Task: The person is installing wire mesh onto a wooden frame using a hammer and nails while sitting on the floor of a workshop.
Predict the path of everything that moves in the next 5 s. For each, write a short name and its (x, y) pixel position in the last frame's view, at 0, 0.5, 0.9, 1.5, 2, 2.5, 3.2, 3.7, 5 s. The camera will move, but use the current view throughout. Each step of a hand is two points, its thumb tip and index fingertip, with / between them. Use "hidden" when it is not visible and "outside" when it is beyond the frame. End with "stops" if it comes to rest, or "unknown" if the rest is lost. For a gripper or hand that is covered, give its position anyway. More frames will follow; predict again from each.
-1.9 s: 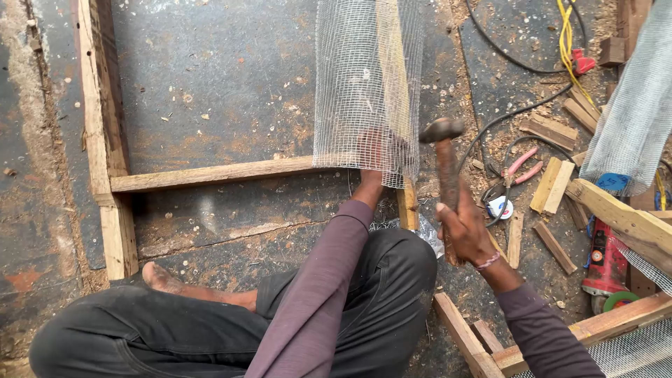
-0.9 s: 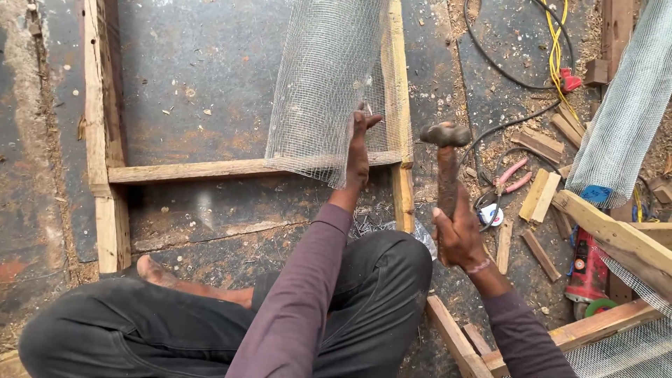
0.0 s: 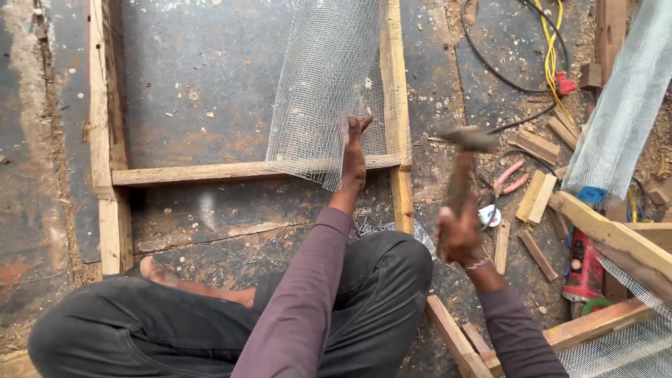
ball-peen hammer with wooden handle: (460, 187) (430, 190) (430, 194) (425, 188) (462, 180) (426, 191) (319, 231) (301, 256) (301, 256)
fine silver wire mesh sheet: (331, 86) (329, 90) (328, 93) (322, 94) (323, 89) (327, 86) (268, 66) (278, 57) (279, 108)
left hand: (351, 125)/(371, 117) (349, 125)/(359, 115) (348, 125)/(362, 117) (348, 123)/(362, 114) (347, 124)/(357, 114) (348, 123)/(353, 113) (204, 71)/(222, 72) (214, 92)/(154, 32) (248, 162)/(229, 119)
right hand: (444, 209)/(449, 192) (426, 210)/(433, 183) (425, 211)/(440, 186) (420, 212)/(435, 180) (442, 207)/(450, 184) (420, 207)/(426, 187) (326, 256)/(315, 237) (332, 224)/(334, 210) (369, 201)/(371, 196)

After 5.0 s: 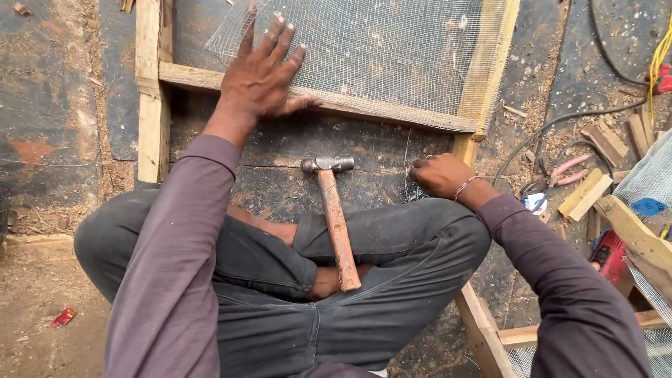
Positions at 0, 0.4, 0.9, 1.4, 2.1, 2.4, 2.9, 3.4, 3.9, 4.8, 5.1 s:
ball-peen hammer with wooden handle: (334, 215) (334, 215) (334, 215) (334, 215) (334, 215) (334, 215) (334, 215) (334, 215) (334, 215) (334, 215) (318, 215)
fine silver wire mesh sheet: (368, 50) (371, 43) (370, 45) (368, 45) (371, 46) (372, 48) (381, 30) (388, 33) (384, 41) (368, 40) (386, 34)
small metal nail: hidden hidden hidden (450, 174) (441, 210) (438, 235) (355, 110) (334, 98) hidden hidden hidden
left hand: (313, 105)/(304, 43) (317, 107)/(306, 47) (317, 104)/(306, 46) (319, 101)/(307, 45) (321, 106)/(307, 48) (321, 106)/(307, 48) (335, 102)/(329, 86) (336, 98)/(332, 89) (329, 83)/(325, 80) (319, 82)/(316, 69) (331, 87)/(331, 77)
right hand: (418, 181)/(420, 176) (417, 185)/(416, 173) (439, 185)/(435, 172) (455, 178)/(453, 164) (446, 214)/(455, 204) (446, 240)/(451, 225) (362, 111)/(365, 100) (336, 99)/(340, 92) (454, 274)/(458, 255) (313, 189)/(330, 167) (297, 200)/(313, 164)

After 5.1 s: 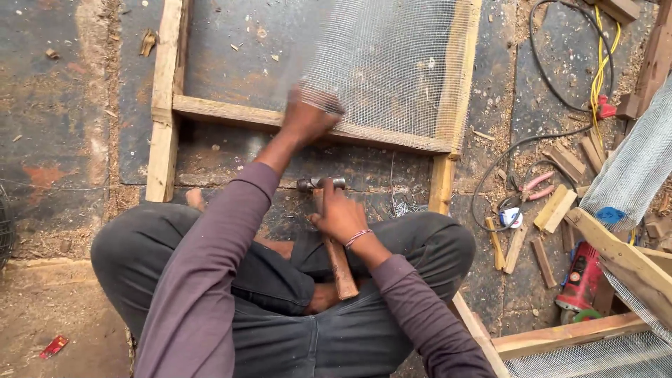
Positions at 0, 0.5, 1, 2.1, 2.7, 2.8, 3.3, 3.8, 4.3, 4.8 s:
ball-peen hammer with wooden handle: (332, 231) (373, 235) (363, 236) (351, 238) (351, 238) (351, 238) (354, 244) (356, 238) stops
fine silver wire mesh sheet: (386, 65) (392, 71) (395, 84) (403, 80) (402, 77) (404, 75) (402, 81) (407, 78) (416, 80) (409, 81)
left hand: (339, 113)/(339, 104) (360, 122)/(355, 110) (372, 126)/(367, 118) (371, 124)/(368, 115) (372, 124)/(366, 113) (372, 125)/(366, 114) (373, 124)/(369, 115) (380, 125)/(373, 116) (393, 130)/(387, 123) (382, 126)/(380, 123)
right hand: (312, 217)/(325, 182) (351, 222)/(360, 187) (337, 225)/(340, 195) (391, 155)/(402, 141) (395, 146)/(394, 145) (395, 146)/(396, 145) (339, 203)/(349, 201) (379, 173)/(390, 149) (371, 182)/(389, 141) (370, 184)/(391, 139)

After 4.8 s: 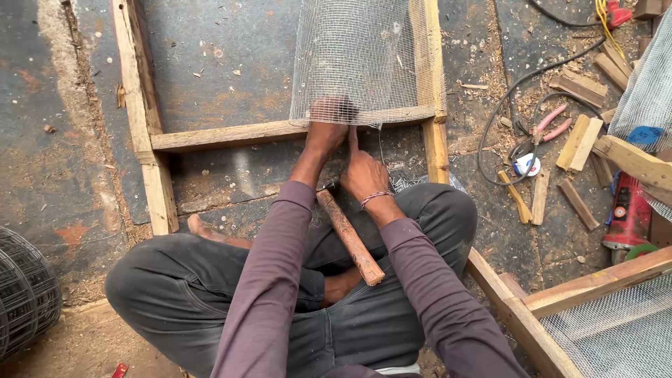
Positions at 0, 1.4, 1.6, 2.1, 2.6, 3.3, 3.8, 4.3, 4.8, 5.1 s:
ball-peen hammer with wooden handle: (344, 229) (396, 207) (390, 193) (391, 206) (384, 137) (384, 140) (382, 153) (388, 151) (396, 132) (378, 148)
fine silver wire mesh sheet: (362, 59) (366, 47) (362, 39) (370, 39) (369, 35) (368, 34) (366, 35) (367, 30) (327, 30) (326, 22)
left hand: (349, 112)/(347, 109) (347, 110)/(348, 98) (349, 109)/(347, 87) (353, 111)/(345, 86) (357, 112)/(343, 76) (357, 112)/(344, 72) (356, 112)/(346, 72) (348, 92)/(319, 56) (237, 89)/(291, 79) (241, 92)/(292, 80)
right hand: (349, 172)/(358, 122) (374, 199)/(377, 165) (371, 188)/(376, 157) (382, 210)/(381, 161) (371, 143)/(390, 105) (371, 147)/(382, 116) (372, 154)/(383, 124) (376, 153)/(389, 124) (377, 145)/(396, 110) (367, 149)/(380, 123)

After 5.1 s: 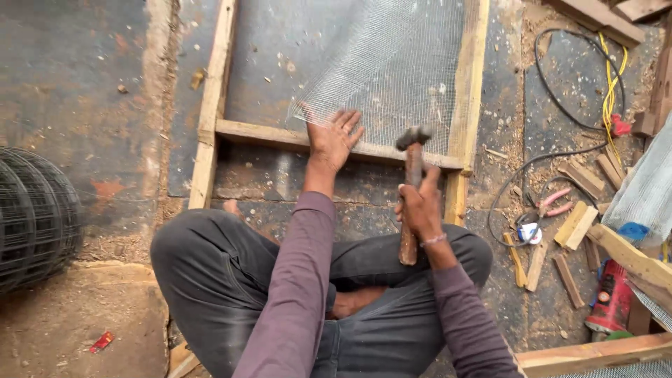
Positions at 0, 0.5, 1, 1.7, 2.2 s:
ball-peen hammer with wooden handle: (413, 187) (418, 181) (424, 175) (410, 182) (404, 178)
left hand: (301, 107)/(342, 109) (306, 104)/(339, 104) (310, 109)/(339, 101) (304, 104)/(328, 95) (310, 99)/(337, 91)
right hand: (405, 185)/(420, 166) (408, 181)/(424, 155) (410, 178)/(426, 154) (400, 176)/(407, 161) (395, 175)/(407, 160)

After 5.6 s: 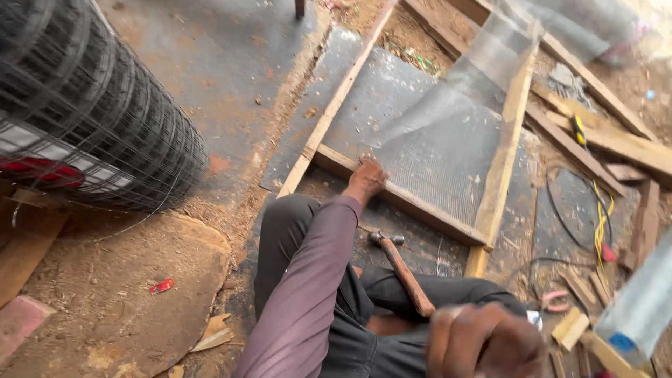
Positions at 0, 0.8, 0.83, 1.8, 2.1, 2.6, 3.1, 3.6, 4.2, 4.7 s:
fine silver wire mesh sheet: (457, 131) (430, 170) (430, 171) (435, 162) (441, 165) (428, 157) (438, 162) (436, 164) stops
small metal nail: hidden hidden hidden hidden (421, 193) (422, 189) (386, 187) (384, 189) stops
left hand: (385, 178)/(384, 169) (361, 183)/(374, 177) (360, 182)/(374, 176) (364, 187)/(381, 176) (394, 192)/(378, 180) (381, 191)/(366, 169) (378, 191)/(377, 183) stops

